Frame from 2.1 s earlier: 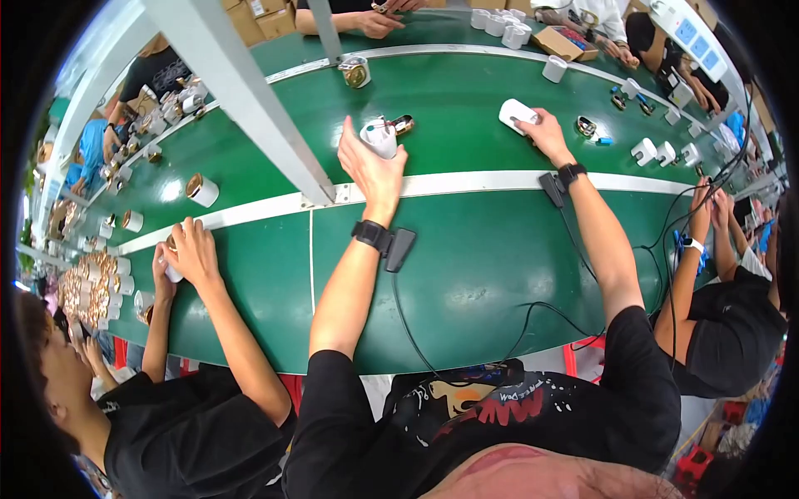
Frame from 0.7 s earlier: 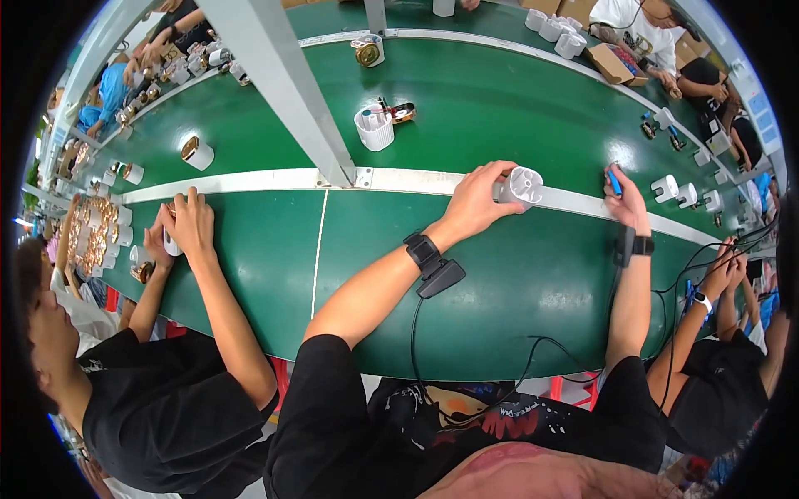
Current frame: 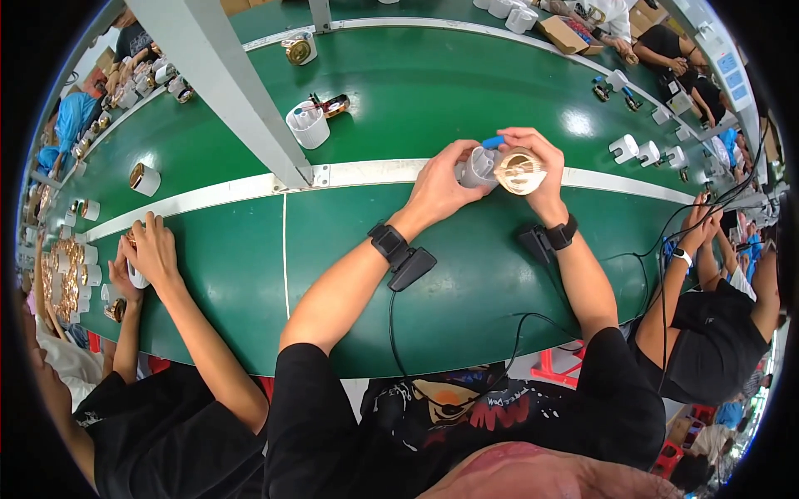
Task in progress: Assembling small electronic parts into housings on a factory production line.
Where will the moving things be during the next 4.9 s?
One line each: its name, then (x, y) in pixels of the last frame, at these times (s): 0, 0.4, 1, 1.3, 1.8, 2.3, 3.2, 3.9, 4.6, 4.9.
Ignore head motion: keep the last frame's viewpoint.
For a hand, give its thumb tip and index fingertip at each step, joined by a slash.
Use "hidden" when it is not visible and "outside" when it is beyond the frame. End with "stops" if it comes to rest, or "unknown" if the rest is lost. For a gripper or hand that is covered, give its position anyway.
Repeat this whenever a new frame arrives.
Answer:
white plastic housing: (478, 168) (481, 171) (486, 173) (490, 174) (475, 176) (475, 169) (389, 87) (399, 115) (372, 97) (370, 96)
white plastic housing: (623, 148) (623, 148) (623, 148) (623, 148) (623, 148) (623, 148) (623, 148) (609, 140) (598, 137) (592, 135)
gold cap assembly with blue battery: (518, 170) (507, 165) (534, 141) (528, 144) (507, 178) (502, 167) (342, 98) (346, 142) (362, 119) (361, 120)
left hand: (487, 191)/(478, 148) (484, 194)/(480, 152) (479, 195)/(476, 154) (481, 196)/(480, 153) (489, 200)/(487, 159) (491, 193)/(486, 150) (359, 118)/(332, 103) (354, 125)/(359, 93) (339, 92)/(333, 86) (349, 72)/(357, 80)
right hand: (510, 144)/(508, 140) (518, 150)/(508, 149) (507, 154)/(503, 145) (505, 160)/(500, 152) (519, 173)/(507, 161) (510, 173)/(498, 156) (593, 149)/(600, 137) (583, 148)/(590, 143) (580, 146)/(585, 144) (575, 147)/(579, 145)

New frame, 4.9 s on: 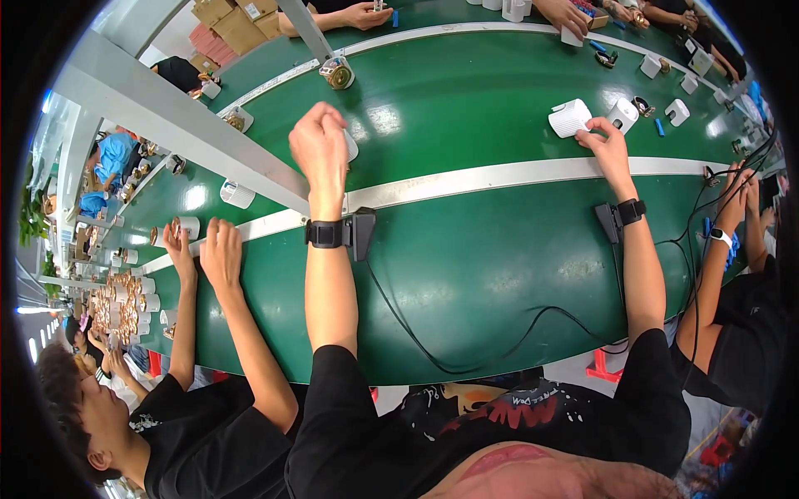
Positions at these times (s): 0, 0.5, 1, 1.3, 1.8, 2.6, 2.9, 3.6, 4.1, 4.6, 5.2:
white plastic housing: (569, 119) (545, 117) (548, 118) (531, 153) (501, 173) (490, 175) (491, 176) (492, 174) (376, 134) (317, 157) (317, 157)
white plastic housing: (623, 115) (623, 115) (623, 115) (623, 115) (623, 115) (623, 115) (623, 115) (623, 115) (552, 114) (487, 161) (518, 205)
gold cap assembly with blue battery: (323, 165) (222, 211) stops
gold cap assembly with blue battery: (643, 107) (643, 107) (643, 107) (643, 107) (615, 102) (559, 149) (537, 144) (502, 183) (369, 111) (323, 136) (323, 136)
left hand: (329, 117)/(339, 122) (426, 158)/(424, 187) (461, 153)/(451, 138) (512, 177)/(485, 126) (489, 199)/(478, 158) (490, 194)/(488, 148) (489, 198)/(493, 151) (492, 200)/(493, 152) (387, 145)/(351, 122) (494, 177)/(465, 142) (504, 231)/(508, 190)
right hand: (580, 133)/(585, 130) (561, 134)/(565, 128) (560, 137)/(563, 133) (523, 188)/(524, 186) (632, 120)/(640, 120) (523, 147)/(521, 140) (510, 155)/(508, 147) (512, 175)/(501, 165) (552, 124)/(553, 111) (497, 190)/(489, 184) (657, 137)/(662, 136)

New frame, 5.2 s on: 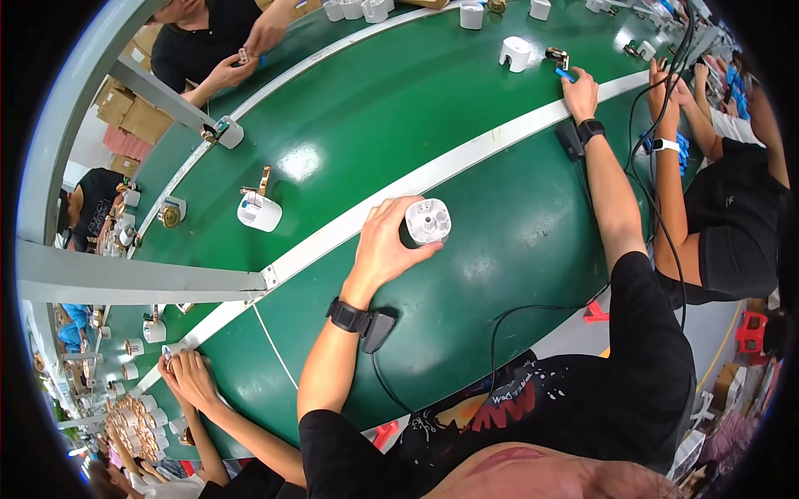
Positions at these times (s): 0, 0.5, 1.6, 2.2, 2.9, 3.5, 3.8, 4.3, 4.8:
white plastic housing: (426, 222) (434, 209) (416, 196) (409, 195) (410, 188) (284, 197) stops
white plastic housing: (514, 54) (514, 54) (514, 54) (514, 54) (514, 54) (514, 54) (449, 81) (414, 149) (345, 293)
gold cap assembly with blue battery: (558, 59) (534, 81) (402, 180) (399, 188) (397, 174) (278, 187) stops
left hand: (431, 244)/(419, 202) (435, 241)/(421, 198) (421, 221)/(400, 186) (420, 218)/(395, 180) (424, 220)/(403, 185) (310, 198)/(280, 191) (280, 212)/(246, 209) (328, 216)/(333, 218) (378, 200)/(378, 209)
right hand: (566, 74)/(571, 71) (539, 72)/(524, 70) (421, 188)/(422, 187) (423, 198)/(417, 191) (415, 186)/(404, 176) (497, 107)/(499, 75) (460, 96)/(453, 58) (449, 140)/(456, 135) (428, 247)/(407, 222)

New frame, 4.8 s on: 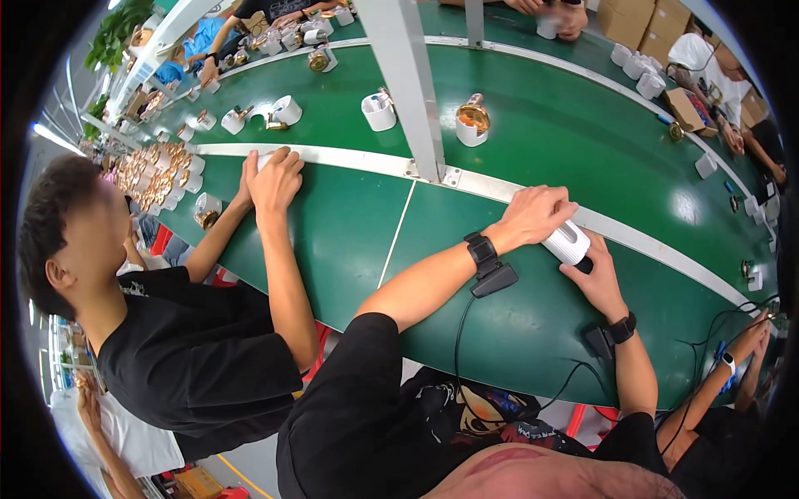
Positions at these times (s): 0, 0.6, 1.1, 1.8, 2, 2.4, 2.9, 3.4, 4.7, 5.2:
white plastic housing: (566, 241) (590, 213) (575, 215) (570, 216) (573, 216) (564, 217) (564, 217) (568, 215) (578, 212) (614, 209)
left hand: (568, 205)/(558, 210) (576, 244)/(577, 205) (583, 248)/(584, 207) (573, 215)/(569, 220) (573, 214)/(568, 219) (574, 219)/(570, 221) (571, 223)/(569, 221) (567, 234)/(561, 230) (576, 244)/(573, 219) (569, 244)/(567, 219)
right hand: (566, 269)/(569, 239) (580, 249)/(581, 242) (583, 245)/(599, 212) (579, 253)/(595, 223) (578, 251)/(594, 222) (582, 248)/(597, 221) (581, 247)/(596, 221) (579, 246)/(593, 223) (585, 242)/(602, 213) (575, 246)/(597, 209)

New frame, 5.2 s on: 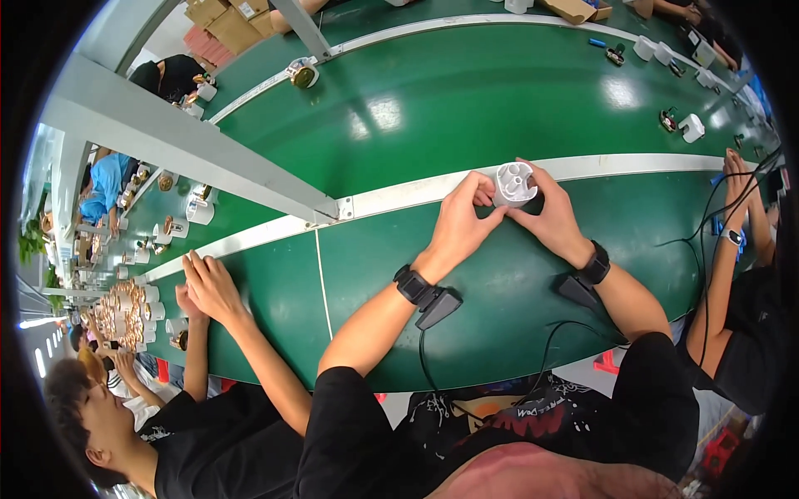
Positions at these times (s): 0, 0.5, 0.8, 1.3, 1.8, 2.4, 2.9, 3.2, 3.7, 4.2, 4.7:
white plastic housing: (513, 185) (491, 191) (510, 191) (520, 197) (512, 204) (487, 196) (487, 198) (482, 198) (481, 202) (356, 142) (301, 160)
gold cap assembly with blue battery: (668, 121) (668, 121) (668, 121) (610, 107) (618, 125) (564, 170) (534, 185) (509, 188) (516, 192) (389, 150) (325, 160)
left hand: (504, 211)/(490, 187) (505, 210)/(482, 165) (505, 212)/(488, 166) (509, 219)/(500, 173) (513, 218)/(506, 174) (506, 208)/(479, 166) (510, 213)/(473, 169) (514, 210)/(473, 169) (515, 208)/(473, 168) (392, 135)/(352, 120) (371, 146)/(319, 138)
right hand: (512, 209)/(520, 160) (511, 215)/(507, 192) (513, 205)/(509, 190) (637, 120)/(641, 106) (622, 134)/(611, 126) (525, 175)/(526, 167) (508, 197)/(510, 181) (506, 201)/(504, 182) (506, 202)/(501, 182) (543, 234)/(523, 200) (664, 135)/(679, 130)

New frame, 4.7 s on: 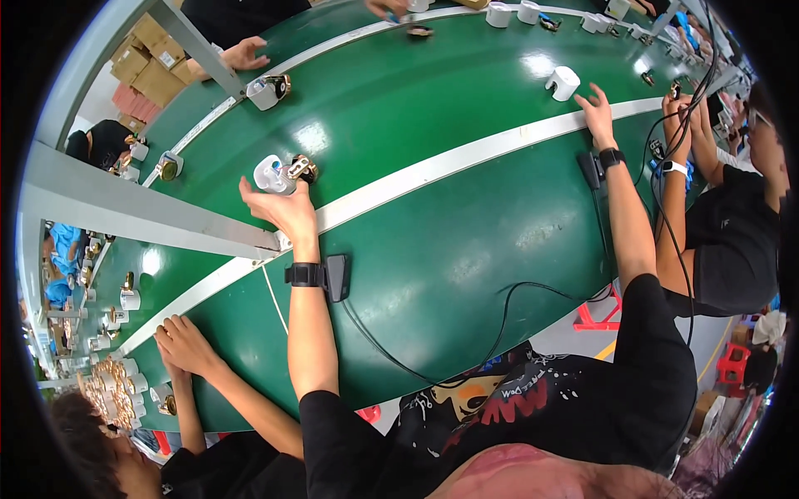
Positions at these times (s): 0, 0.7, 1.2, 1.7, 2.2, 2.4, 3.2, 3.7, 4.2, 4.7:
white plastic housing: (563, 84) (393, 190) (397, 193) (371, 186) (392, 186) (398, 184) (400, 181) (393, 188) (395, 194) (387, 193)
gold cap assembly with blue battery: hidden hidden hidden hidden hidden (621, 70) (621, 70) (565, 86) (565, 67) (477, 89)
left hand: (295, 178)/(246, 181) (422, 199)/(383, 165) (432, 208)/(397, 169) (411, 200)/(372, 160) (417, 210)/(392, 167) (421, 208)/(396, 165) (417, 215)/(397, 170) (417, 214)/(393, 172) (425, 210)/(401, 169) (419, 211)/(392, 170)
right hand: (576, 94)/(590, 85) (410, 177)/(413, 158) (429, 184)/(421, 174) (466, 145)/(463, 147) (475, 132)/(475, 133) (488, 128)/(490, 126) (563, 104)/(565, 103) (577, 89)/(573, 83) (569, 76)/(567, 82) (497, 92)/(482, 77)

